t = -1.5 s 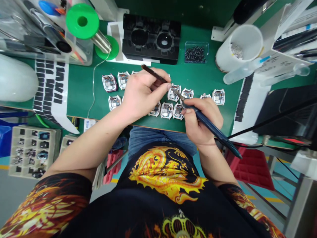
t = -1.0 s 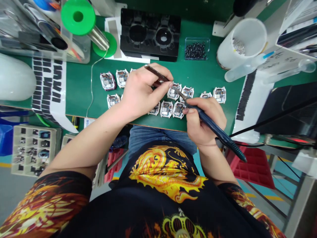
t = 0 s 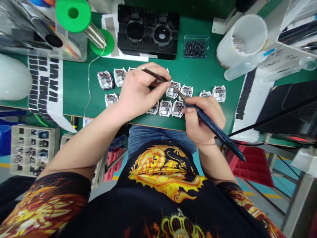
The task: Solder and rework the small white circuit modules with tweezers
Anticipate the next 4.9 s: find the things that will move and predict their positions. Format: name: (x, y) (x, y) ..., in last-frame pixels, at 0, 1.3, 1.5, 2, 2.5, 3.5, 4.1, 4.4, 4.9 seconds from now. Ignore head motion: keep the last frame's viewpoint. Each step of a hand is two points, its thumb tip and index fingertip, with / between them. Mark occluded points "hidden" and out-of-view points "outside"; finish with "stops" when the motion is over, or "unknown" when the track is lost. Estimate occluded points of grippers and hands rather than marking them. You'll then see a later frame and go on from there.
dark blue soldering iron: (210, 122) (204, 118) (204, 117) (203, 118) (206, 120) (208, 120) (195, 114) (191, 113) (191, 113)
dark metal tweezers: (157, 75) (160, 69) (160, 69) (161, 69) (159, 66) (147, 70) (133, 66) (141, 71) (144, 74)
left hand: (174, 83)/(173, 84) (176, 80)/(170, 76) (176, 81)/(169, 76) (177, 80)/(171, 77) (175, 79)/(170, 76) (166, 88)/(162, 85) (152, 75)/(154, 75) (154, 76)/(156, 79) (155, 78)/(159, 79)
right hand: (190, 107)/(184, 103) (186, 102)/(181, 98) (186, 103)/(180, 98) (184, 104)/(179, 98) (189, 106)/(183, 100) (191, 106)/(186, 100) (175, 99)/(170, 94) (172, 100)/(168, 95) (172, 100)/(167, 97)

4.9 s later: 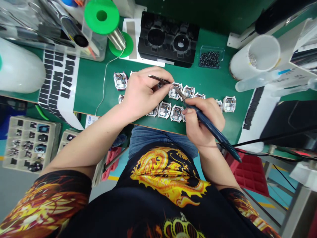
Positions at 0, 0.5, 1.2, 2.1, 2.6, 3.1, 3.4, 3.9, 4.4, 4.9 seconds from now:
dark blue soldering iron: (207, 122) (206, 122) (204, 120) (206, 121) (207, 122) (208, 122) (199, 119) (192, 117) (193, 117) (195, 117)
dark metal tweezers: (161, 80) (162, 75) (164, 73) (166, 70) (143, 54) (144, 67) (125, 55) (144, 69) (147, 71) (153, 68)
left hand: (172, 85)/(175, 86) (175, 83)/(174, 85) (174, 82)/(176, 83) (174, 81)/(176, 79) (168, 70)/(163, 69) (165, 83)/(163, 80) (157, 69)/(152, 69) (158, 78)/(160, 79) (162, 77)/(160, 80) (163, 79)/(164, 78)
right hand: (189, 108)/(184, 104) (188, 107)/(183, 103) (186, 107)/(181, 101) (189, 107)/(183, 102) (191, 107)/(185, 103) (191, 109)/(187, 102) (181, 105)/(175, 99) (175, 103)/(169, 98) stops

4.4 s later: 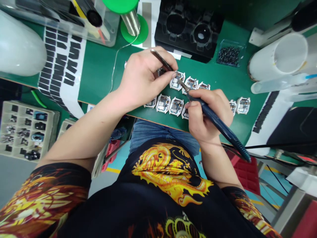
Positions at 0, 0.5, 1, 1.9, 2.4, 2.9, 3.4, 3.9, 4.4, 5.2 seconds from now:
dark blue soldering iron: (212, 117) (213, 117) (211, 114) (209, 113) (208, 113) (209, 113) (209, 114) (207, 113) (212, 117) (210, 118)
dark metal tweezers: (164, 63) (170, 60) (169, 51) (168, 46) (167, 45) (161, 45) (166, 48) (167, 45) (154, 38) (129, 45)
left hand: (179, 71)/(176, 74) (179, 73)/(180, 73) (180, 70)/(179, 68) (177, 71)/(179, 67) (178, 70)/(178, 66) (179, 73)/(177, 70) (177, 73)/(179, 71) (174, 73)/(178, 68) (175, 56)/(175, 55) (157, 65)/(153, 64)
right hand: (194, 101)/(189, 95) (193, 100)/(187, 94) (193, 97)/(186, 92) (190, 98)/(184, 91) (191, 98)/(184, 92) (191, 100)/(186, 93) (191, 99)/(185, 92) (189, 98)/(183, 93) (193, 103)/(187, 95) (187, 100)/(180, 92)

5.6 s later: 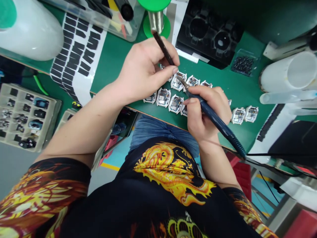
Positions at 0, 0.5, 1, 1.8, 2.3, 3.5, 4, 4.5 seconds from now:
dark blue soldering iron: (211, 114) (210, 114) (207, 111) (207, 114) (208, 114) (207, 115) (218, 120) (218, 118)
dark metal tweezers: (164, 51) (168, 51) (171, 47) (172, 43) (175, 39) (183, 43) (187, 45) (146, 36)
left hand: (177, 69)/(180, 68) (179, 67)/(179, 66) (180, 69)/(182, 68) (177, 68)/(181, 66) (176, 68)/(183, 65) (176, 72)/(182, 68) (176, 72)/(182, 68) (169, 65)/(171, 59)
right hand: (190, 100)/(186, 90) (189, 99)/(186, 90) (190, 97)/(186, 90) (186, 98)/(183, 90) (187, 100)/(185, 89) (191, 99)/(185, 94) (201, 101)/(196, 93) (202, 101)/(197, 92)

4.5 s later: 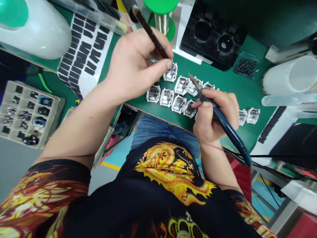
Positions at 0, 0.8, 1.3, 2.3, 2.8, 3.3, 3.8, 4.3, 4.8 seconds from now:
dark blue soldering iron: (221, 118) (216, 111) (203, 102) (204, 110) (203, 109) (200, 107) (200, 106) (199, 105) (196, 105)
dark metal tweezers: (153, 38) (135, 31) (139, 39) (140, 48) (143, 52) (152, 54) (154, 52) (155, 48) (156, 47)
white circuit module: (170, 72) (164, 68) (167, 73) (168, 76) stops
left hand: (173, 66)/(176, 60) (171, 64)/(163, 57) (171, 70)/(164, 64) (163, 60)/(160, 58) (166, 62)/(162, 64) (167, 64)/(166, 67) (166, 65)/(167, 67) (171, 67)/(166, 64) (172, 69)/(167, 64)
right hand: (206, 102)/(201, 93) (203, 102)/(203, 79) (187, 88)/(186, 69) (183, 92)/(180, 83) (181, 93)/(179, 84) (180, 93)/(176, 84) (181, 92)/(177, 83) (179, 92)/(175, 83) (176, 92)/(173, 83)

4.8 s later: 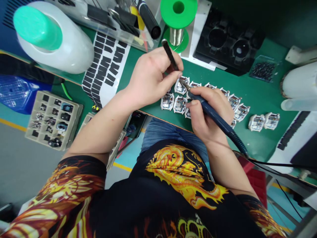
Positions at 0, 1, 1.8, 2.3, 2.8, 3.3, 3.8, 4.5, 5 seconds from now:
dark blue soldering iron: (214, 114) (221, 118) (208, 116) (208, 115) (207, 115) (205, 117) (204, 117) (202, 117) (200, 117)
dark metal tweezers: (171, 58) (159, 46) (123, 60) (134, 61) (135, 59) (139, 67) (139, 66) (142, 66) (143, 67)
white circuit module with pink edge: (169, 83) (169, 83) (159, 81) (160, 80) (163, 81) stops
left hand: (187, 78)/(181, 73) (184, 65)/(180, 64) (153, 71)/(150, 66) (162, 73)/(159, 70) (163, 72)/(158, 68) (161, 73)/(158, 71) (163, 73)/(160, 72) (164, 73)/(161, 73) (167, 74)/(161, 72)
right hand: (193, 102)/(189, 93) (198, 103)/(197, 94) (187, 99)/(183, 89) (188, 100)/(184, 89) (187, 99)/(183, 88) (184, 102)/(179, 90) (183, 103)/(179, 92) (182, 104)/(178, 94) (180, 103)/(175, 94)

